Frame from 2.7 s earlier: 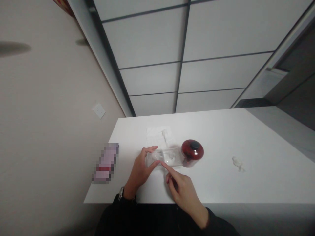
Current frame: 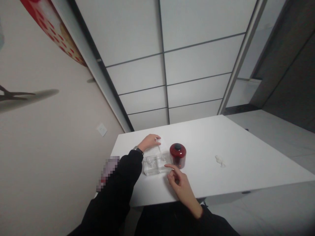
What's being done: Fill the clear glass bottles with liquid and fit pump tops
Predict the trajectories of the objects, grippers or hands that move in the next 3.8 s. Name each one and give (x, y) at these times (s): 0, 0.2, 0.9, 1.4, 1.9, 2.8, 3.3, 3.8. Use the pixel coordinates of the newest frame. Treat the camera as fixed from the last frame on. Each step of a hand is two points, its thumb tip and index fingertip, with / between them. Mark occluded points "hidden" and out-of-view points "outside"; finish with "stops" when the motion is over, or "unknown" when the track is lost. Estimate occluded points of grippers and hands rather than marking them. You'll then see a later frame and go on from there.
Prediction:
clear pump top with dip tube: (157, 142) (157, 140) (161, 153) (163, 156) stops
left hand: (162, 140)/(161, 138) (160, 138)/(159, 136) (165, 154)/(167, 152) (163, 159)/(167, 145) (162, 161)/(169, 144) (165, 165)/(167, 141) (163, 160)/(164, 139) (160, 161)/(167, 141)
right hand: (167, 174)/(163, 167) (167, 174)/(164, 167) (167, 172)/(164, 167) (168, 171)/(164, 167) (168, 170)/(164, 167) (171, 169)/(169, 163) stops

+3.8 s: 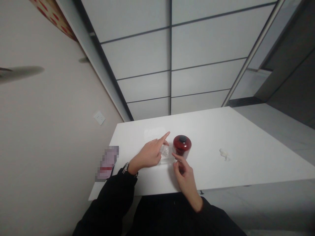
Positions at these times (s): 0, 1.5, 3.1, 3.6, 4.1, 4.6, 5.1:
left hand: (162, 154)/(170, 132) (169, 151)/(172, 136) unknown

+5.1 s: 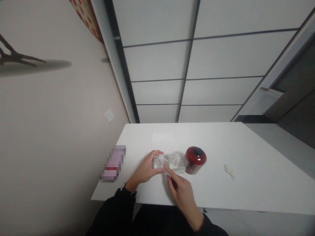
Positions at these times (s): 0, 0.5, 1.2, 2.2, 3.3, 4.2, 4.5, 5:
clear pump top with dip tube: (160, 159) (161, 159) (160, 159) (162, 158) (161, 157) (161, 157) (161, 156) (157, 148)
left hand: (166, 171)/(162, 155) (167, 170)/(165, 156) (166, 170)/(164, 157) (165, 164)/(159, 150) (164, 167)/(158, 143) (163, 167)/(157, 142) (161, 161)/(157, 140) (159, 150)/(152, 136)

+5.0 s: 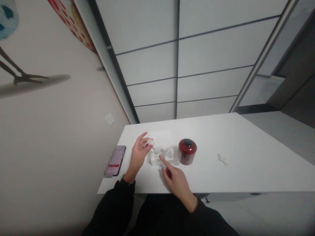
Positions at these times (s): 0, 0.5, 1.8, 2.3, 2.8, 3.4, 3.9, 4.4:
clear pump top with dip tube: (151, 143) (151, 140) (153, 143) (149, 136) (152, 133) stops
left hand: (152, 144)/(146, 133) (153, 143)/(149, 135) (154, 144)/(151, 131) (150, 135)/(146, 123) (154, 129)/(153, 128) (155, 132)/(158, 130) (168, 163)/(166, 141) (172, 154)/(172, 145)
right hand: (163, 169)/(160, 156) (163, 170)/(160, 156) (164, 170)/(160, 156) (164, 170)/(160, 156) (163, 170)/(160, 157) (170, 169)/(165, 160) (175, 166)/(175, 154) (175, 165)/(174, 153)

